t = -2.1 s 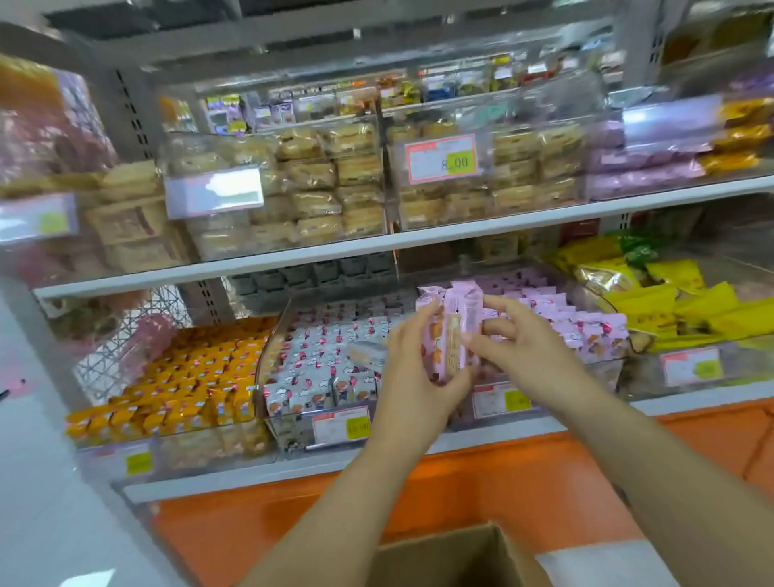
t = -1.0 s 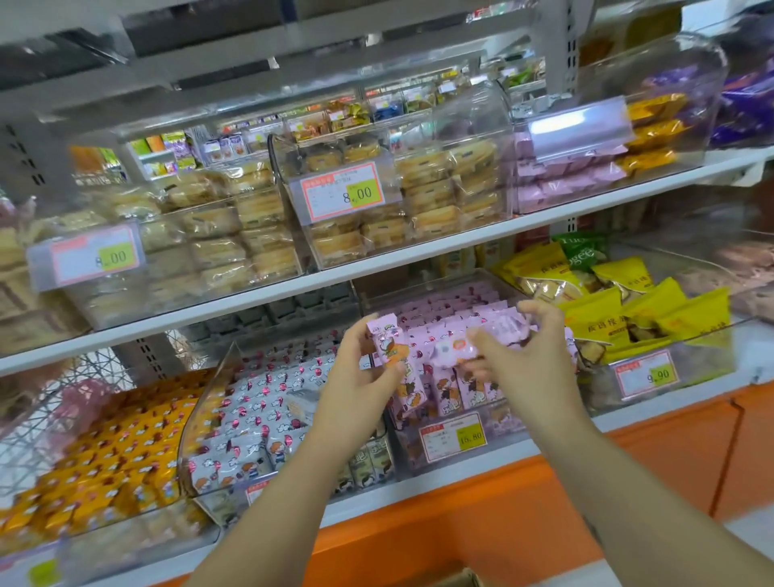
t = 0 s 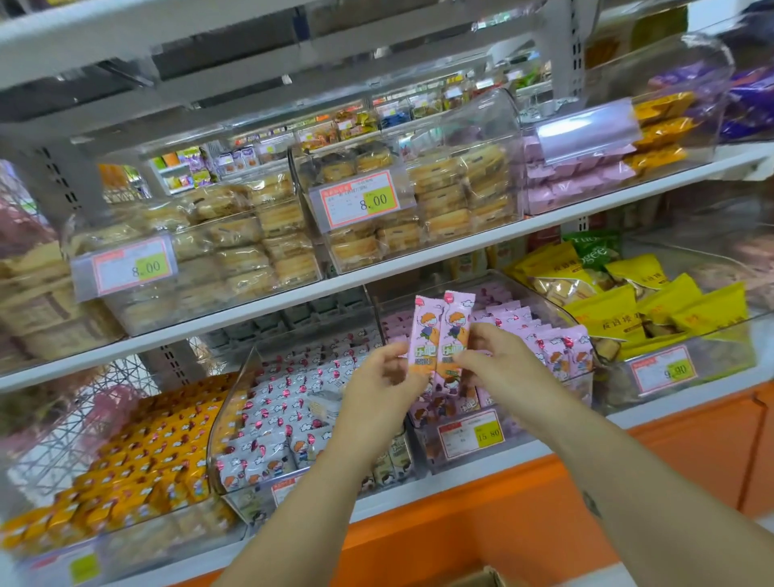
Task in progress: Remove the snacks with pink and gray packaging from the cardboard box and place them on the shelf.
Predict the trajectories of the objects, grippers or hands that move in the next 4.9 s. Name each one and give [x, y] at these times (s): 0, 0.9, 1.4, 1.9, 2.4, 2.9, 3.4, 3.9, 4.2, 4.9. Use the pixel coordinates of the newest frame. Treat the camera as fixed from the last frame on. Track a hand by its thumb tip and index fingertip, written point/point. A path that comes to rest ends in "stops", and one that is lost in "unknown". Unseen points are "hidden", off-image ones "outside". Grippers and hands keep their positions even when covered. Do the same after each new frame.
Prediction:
pink snack packet: [424, 336] [414, 385] hidden hidden hidden hidden hidden hidden hidden hidden
pink snack packet: [453, 335] [438, 382] [419, 399] hidden hidden hidden hidden hidden hidden hidden
gray snack packet: [323, 411] hidden hidden [337, 413] [317, 371] [339, 379] [360, 374] [367, 390] [357, 401] [363, 424]
gray snack packet: [329, 401] [329, 401] [329, 401] [356, 398] [382, 349] [408, 336] [395, 366] [394, 372] [396, 374] [384, 419]
left hand: [428, 366]/[421, 341] [426, 388]/[409, 335] [360, 384]/[365, 357] [340, 414]/[341, 377] [334, 387]/[314, 360] [337, 392]/[335, 362] [359, 372]/[343, 342] [381, 391]/[365, 355] [367, 399]/[344, 372] [363, 418]/[350, 397]
right hand: [448, 352]/[436, 334] [431, 369]/[422, 333] [416, 390]/[409, 367] [357, 395]/[339, 368] [402, 339]/[401, 338] [419, 309]/[423, 307] [383, 331]/[392, 329] [377, 334]/[383, 329] [384, 335]/[388, 336] [355, 399]/[365, 382]

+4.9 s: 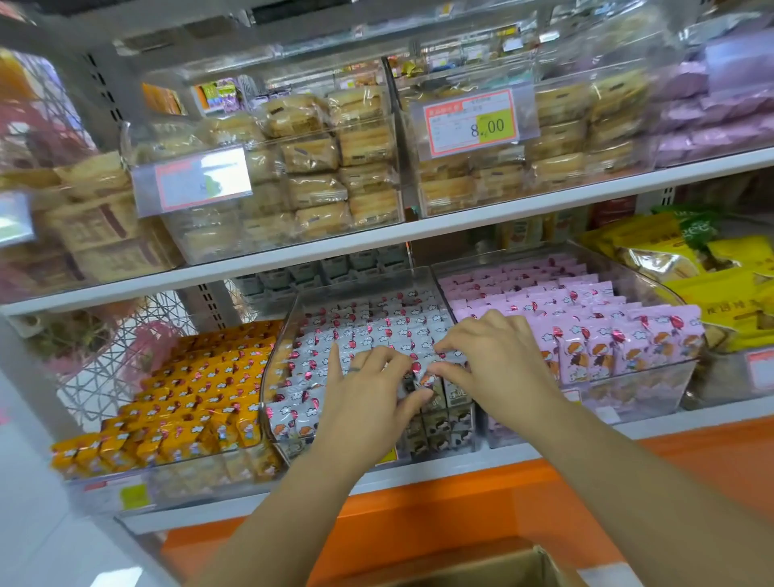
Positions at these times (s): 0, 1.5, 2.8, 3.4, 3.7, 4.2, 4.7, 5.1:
left hand: [431, 382]/[414, 358] [351, 431]/[356, 405] [359, 320]/[354, 306] [356, 321]/[358, 328] [352, 323]/[357, 320] [354, 337]/[343, 328] [358, 343]/[357, 330] [367, 366]/[363, 339]
right hand: [425, 361]/[432, 343] [391, 443]/[404, 426] [363, 322]/[380, 294] [370, 328]/[380, 331] [375, 328]/[379, 336] [372, 348]/[387, 326] [381, 359]/[388, 341] [373, 366]/[380, 340]

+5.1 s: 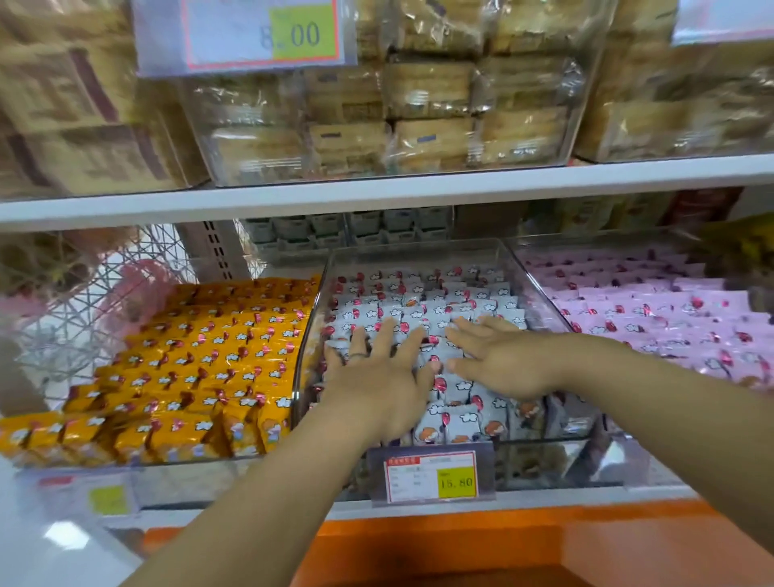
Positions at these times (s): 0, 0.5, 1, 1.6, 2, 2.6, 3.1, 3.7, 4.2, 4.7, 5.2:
left hand: [431, 359]/[421, 321] [434, 364]/[428, 329] [571, 412]/[552, 381] [546, 406]/[535, 367] [536, 411]/[526, 391] [541, 348]/[530, 362] [543, 334]/[537, 347] [521, 311]/[523, 324] [597, 407]/[561, 343] [580, 422]/[575, 392] [578, 436]/[576, 418]
right hand: [440, 361]/[441, 325] [440, 361]/[438, 326] [566, 412]/[529, 364] [564, 417]/[552, 383] [560, 391]/[543, 374] [597, 345]/[571, 347] [594, 353]/[566, 361] [591, 349]/[565, 355] [594, 350]/[575, 369] [594, 351]/[574, 368] [596, 351]/[617, 392]

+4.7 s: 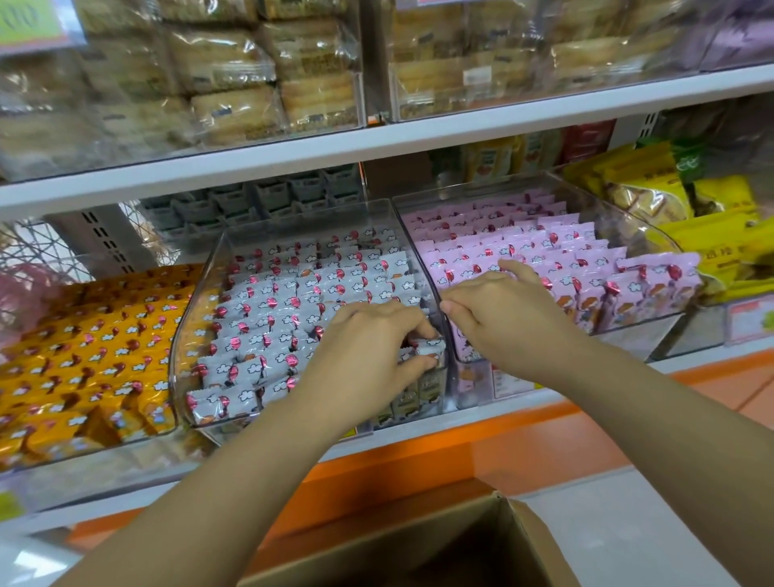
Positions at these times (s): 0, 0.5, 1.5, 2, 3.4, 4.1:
left hand: [435, 356]/[433, 332] [435, 368]/[433, 354] [417, 330]/[422, 300] [415, 296]/[407, 291] [350, 256]/[345, 240] [206, 342]/[224, 308]
right hand: [444, 294]/[439, 310] [445, 293]/[460, 326] [447, 296]/[447, 318] [430, 272]/[412, 255] [400, 263]/[386, 245] [241, 352]/[271, 297]

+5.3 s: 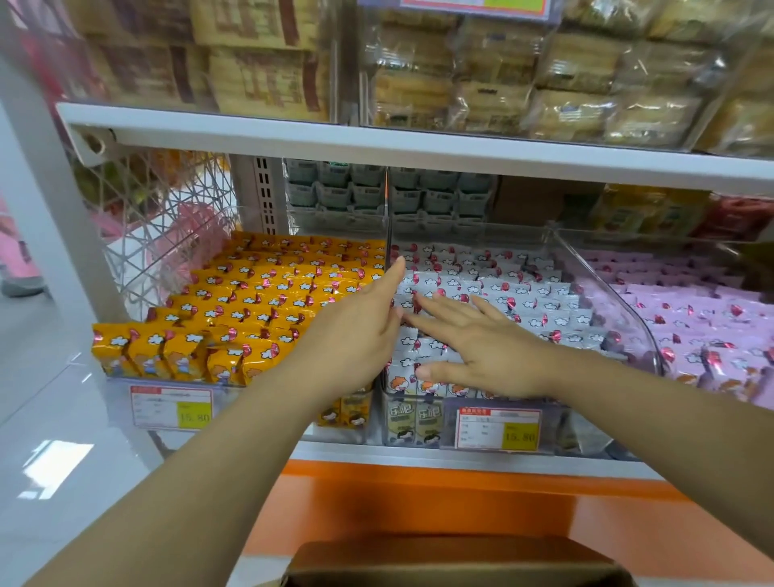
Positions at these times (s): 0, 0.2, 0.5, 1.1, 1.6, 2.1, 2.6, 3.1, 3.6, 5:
left hand: [405, 300]/[404, 240] [406, 303]/[406, 244] [406, 304]/[406, 244] [405, 303]/[407, 248] [447, 341]/[463, 289] [500, 413]/[504, 368] [500, 362]/[473, 317] [323, 353]/[338, 305] [292, 380]/[315, 348] [321, 357]/[330, 345]
right hand: [418, 371]/[400, 311] [424, 381]/[399, 333] [417, 368]/[401, 331] [403, 367]/[417, 384] [528, 390]/[503, 335] [523, 397]/[485, 369] [496, 361]/[499, 319] [356, 345]/[346, 306] [316, 368]/[304, 349] [346, 366]/[340, 339]

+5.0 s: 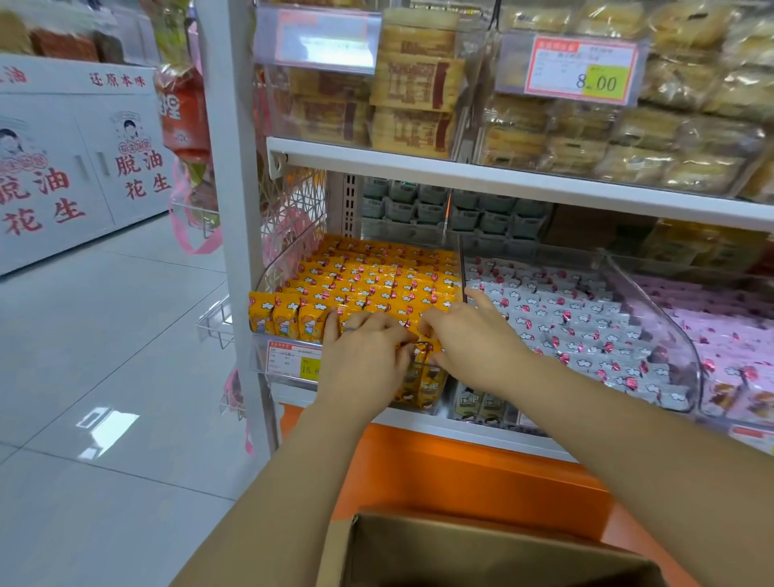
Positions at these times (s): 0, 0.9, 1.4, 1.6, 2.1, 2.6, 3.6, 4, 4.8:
left hand: [412, 335]/[415, 329] [359, 315]/[356, 306] [344, 331]/[346, 338] [352, 330]/[356, 327] [312, 334]/[332, 306] [282, 315]/[290, 272] [290, 337]/[287, 281] [292, 343]/[296, 301] [294, 342]/[301, 289]
right hand: [428, 346]/[423, 325] [368, 302]/[413, 278] [368, 310]/[399, 281] [368, 319]/[391, 285] [369, 321]/[382, 290] [281, 322]/[289, 279] [304, 291]/[300, 285] [297, 309]/[287, 307] [308, 270]/[327, 255]

